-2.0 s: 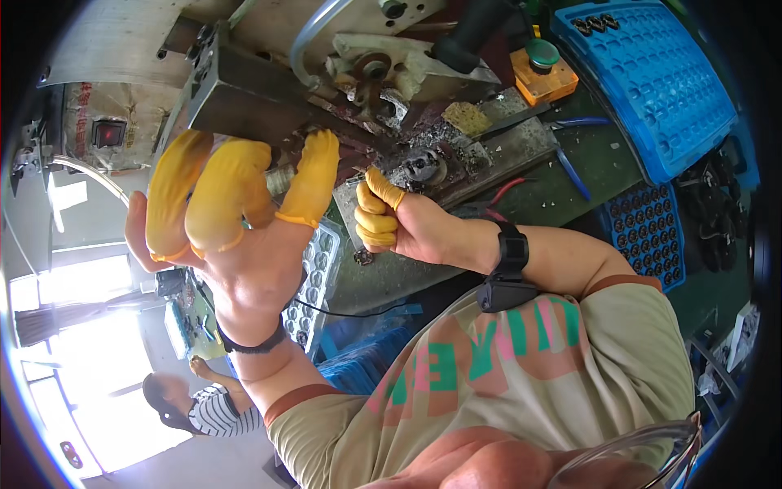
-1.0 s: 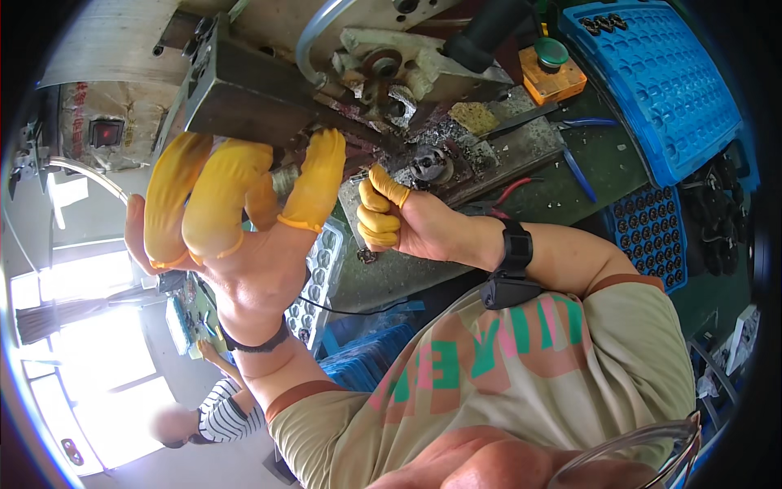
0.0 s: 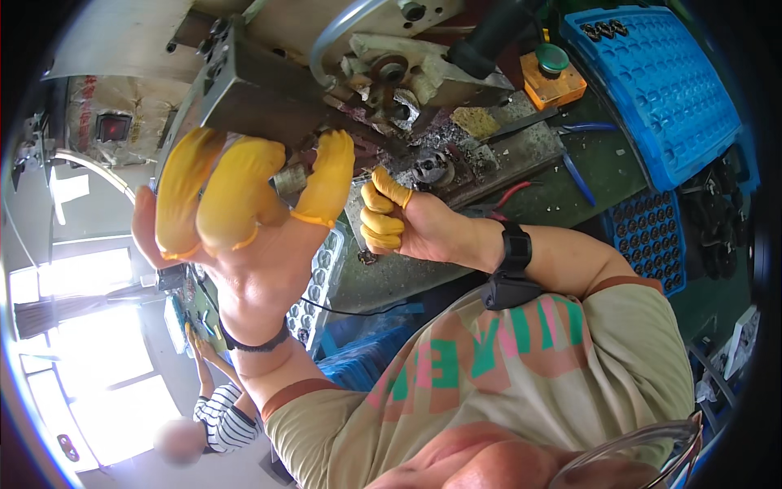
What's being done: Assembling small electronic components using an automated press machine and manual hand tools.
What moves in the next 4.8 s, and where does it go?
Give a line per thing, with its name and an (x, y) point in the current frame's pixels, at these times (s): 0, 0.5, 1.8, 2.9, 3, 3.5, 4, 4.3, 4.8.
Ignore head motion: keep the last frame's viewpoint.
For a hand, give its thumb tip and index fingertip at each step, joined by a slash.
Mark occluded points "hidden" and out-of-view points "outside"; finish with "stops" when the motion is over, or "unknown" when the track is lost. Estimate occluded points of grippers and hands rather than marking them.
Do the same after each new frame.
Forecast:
silver hex key: hidden (353, 176) (342, 135) (531, 103) (517, 103) (472, 123) (463, 134) stops
small black wire-wound stator: (368, 257) (368, 257) (368, 257) (358, 257) (358, 256) (360, 220) (425, 164) (427, 163) (431, 163)
left hand: (309, 168)/(309, 144) (300, 204)/(320, 163) (322, 323)/(324, 305) (369, 254)/(348, 242) (371, 254)/(351, 243) (378, 234)/(344, 208) (445, 180)/(406, 152) (449, 178)/(412, 154) (452, 177)/(411, 154)
right hand: (379, 168)/(390, 215) (368, 171)/(370, 212) (354, 150)/(347, 165) (576, 116)/(570, 103) (569, 115)/(556, 103) (519, 129)/(506, 113) (521, 124)/(505, 100) (527, 128)/(511, 98) (539, 92)/(533, 54)

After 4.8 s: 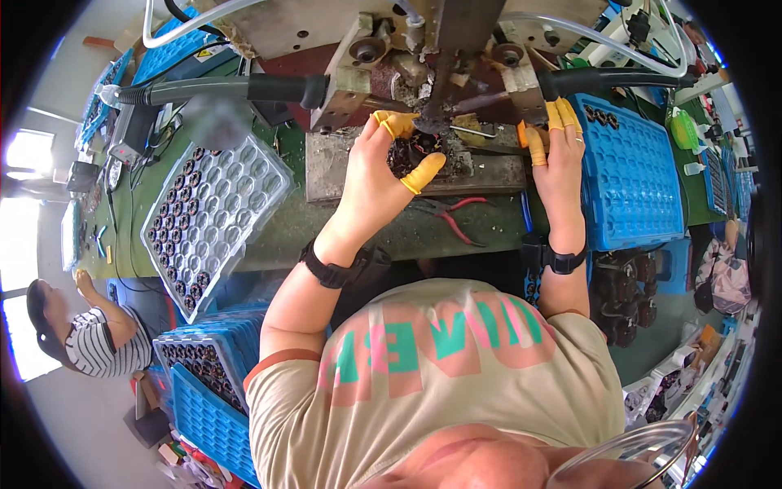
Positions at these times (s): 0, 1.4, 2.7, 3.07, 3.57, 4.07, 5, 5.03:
small black wire-wound stator: (424, 144) hidden (422, 155) (422, 155) (422, 155) (428, 139) (517, 168) (517, 168)
small black wire-wound stator: hidden hidden (191, 185) (253, 179) (269, 184) (280, 185) (423, 145) (423, 145)
left hand: (440, 163)/(413, 127) (196, 219)/(199, 200) (192, 195)/(176, 177) (258, 188)/(244, 172) (275, 194)/(261, 176) (291, 196)/(269, 168) (429, 161)/(405, 123) (429, 162)/(407, 123)
right hand: (534, 133)/(547, 105) (523, 215)/(520, 200) (532, 193)/(528, 210) (504, 181)/(512, 174) (497, 182)/(501, 169) (423, 159)/(444, 121) (508, 185)/(525, 157) (508, 185)/(525, 157)

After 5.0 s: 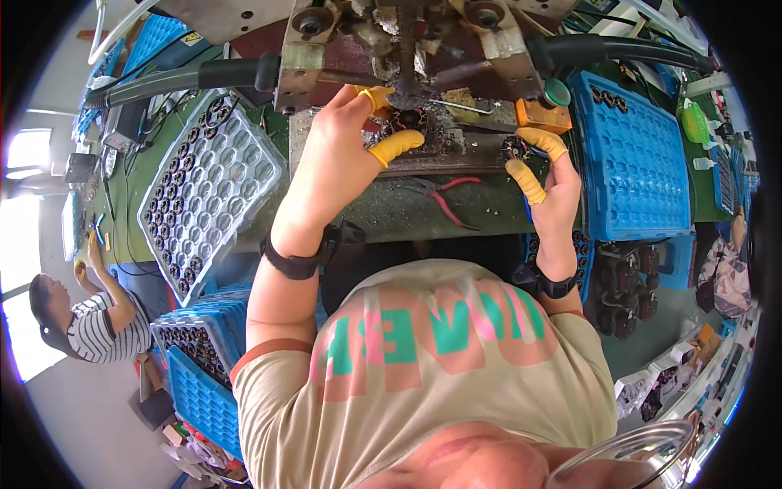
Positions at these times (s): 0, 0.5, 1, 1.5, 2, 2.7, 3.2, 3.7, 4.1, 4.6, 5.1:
small black wire-wound stator: (514, 148) (559, 104) (572, 119) (645, 146) (609, 117) stops
small black wire-wound stator: (408, 121) (412, 118) (409, 130) (409, 130) (409, 130) (409, 130) (409, 130) (409, 130) (409, 130) (428, 115) (494, 147)
small black wire-wound stator: hidden hidden hidden hidden (174, 244) (273, 161) (272, 158) (275, 160) (278, 159) (276, 160) (401, 117)
left hand: (415, 140)/(391, 98) (424, 143)/(391, 88) (203, 247)/(187, 246) (194, 262)/(185, 260) (184, 241)/(171, 228) (285, 170)/(265, 150) (282, 170)/(265, 148) (285, 171)/(268, 149) (285, 168)/(269, 148) (291, 168)/(272, 148) (420, 139)/(392, 99)
right hand: (503, 166)/(523, 136) (549, 112)/(567, 94) (559, 118)/(577, 101) (641, 152)/(649, 140) (614, 129)/(621, 111) (499, 187)/(501, 173) (500, 187)/(501, 175) (496, 199)/(498, 187) (492, 200)/(495, 185) (416, 137)/(440, 97) (472, 166)/(497, 130)

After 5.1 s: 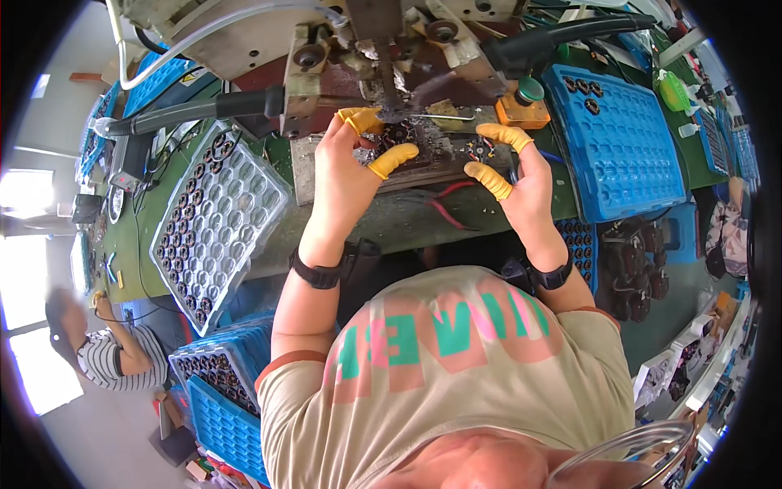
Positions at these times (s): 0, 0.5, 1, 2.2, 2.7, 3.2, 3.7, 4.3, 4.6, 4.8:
small black wire-wound stator: (481, 149) (486, 155) (515, 114) hidden (433, 179) (419, 174) (407, 168) (529, 114) (524, 117) (535, 116)
left hand: (413, 151)/(383, 118) (416, 154)/(382, 119) (411, 154)/(381, 126) (422, 158)/(389, 122) (414, 159)/(384, 121) (381, 154)/(380, 118) (380, 159)/(383, 133) (306, 175)/(300, 154) (215, 247)/(208, 240) (209, 283)/(198, 277)
right hand: (464, 170)/(482, 134) (470, 175)/(487, 141) (502, 123)/(524, 102) unknown

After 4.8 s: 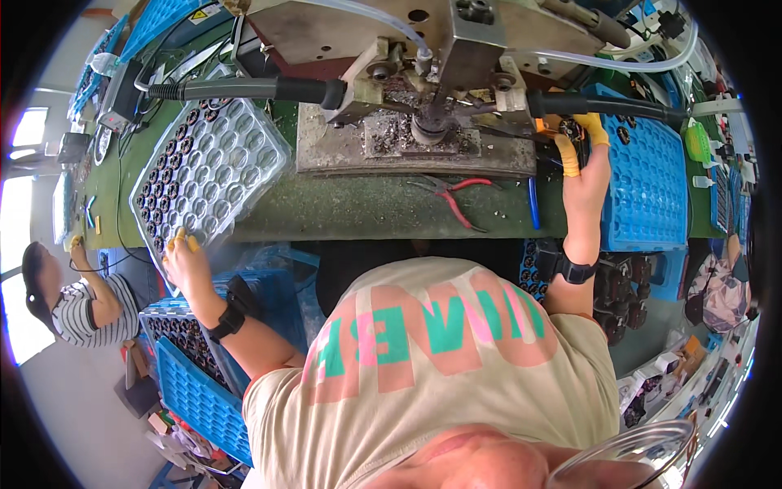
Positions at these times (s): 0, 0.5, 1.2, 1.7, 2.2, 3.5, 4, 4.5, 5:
small black wire-wound stator: (571, 130) (542, 179) (624, 311) (600, 320) (583, 319) hidden hidden hidden hidden
small black wire-wound stator: (429, 127) (429, 127) (429, 127) (429, 127) (429, 127) (429, 127) (456, 114) (497, 132) (530, 153)
small black wire-wound stator: hidden hidden hidden hidden hidden hidden hidden (135, 234) (401, 110)
left hand: (188, 239)/(177, 231) (182, 232)/(170, 223) (164, 219)/(156, 212) (163, 224)/(157, 219) (164, 220)/(156, 216) (162, 234)/(150, 237) (160, 232)/(146, 246) (147, 221)/(135, 230) (423, 133)/(396, 88)
right hand: (555, 136)/(575, 121) (521, 196)/(554, 161) (614, 320)/(633, 293) (588, 318)/(607, 305) (577, 325)/(585, 315) (527, 182)/(527, 162) (449, 143)/(465, 95) (492, 161)/(498, 110) (523, 176)/(538, 134)

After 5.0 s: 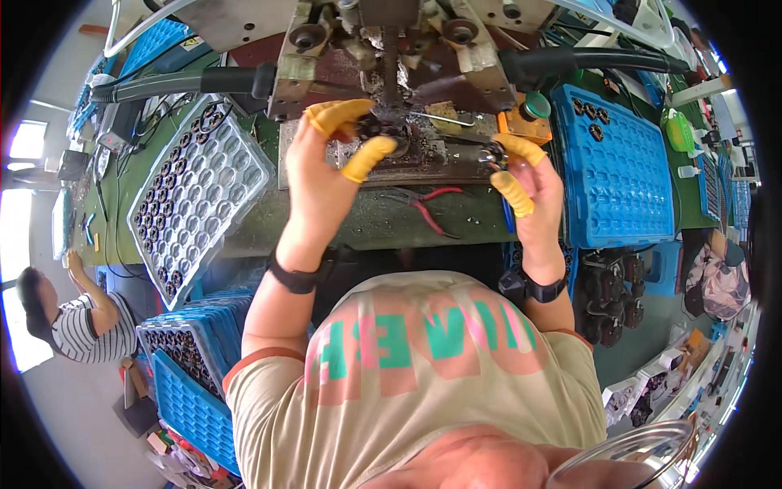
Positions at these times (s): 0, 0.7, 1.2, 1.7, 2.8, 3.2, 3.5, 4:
small black wire-wound stator: (492, 156) (536, 128) (527, 128) (553, 137) (589, 150) stops
small black wire-wound stator: (369, 127) (397, 130) (397, 140) stops
small black wire-wound stator: hidden hidden hidden hidden hidden hidden (178, 211) (261, 202)
left hand: (390, 147)/(362, 107) (420, 150)/(385, 108) (323, 173)/(293, 144) (183, 255)/(172, 253) (164, 268)/(156, 266) (161, 269)/(152, 267) (185, 211)/(173, 206) (265, 206)/(260, 190)
right hand: (488, 180)/(501, 138) (529, 138)/(552, 119) (522, 138)/(540, 120) (549, 151)/(569, 131) (576, 180)/(579, 163) (529, 185)/(528, 172) (520, 183)/(519, 170) (520, 186)/(519, 174)

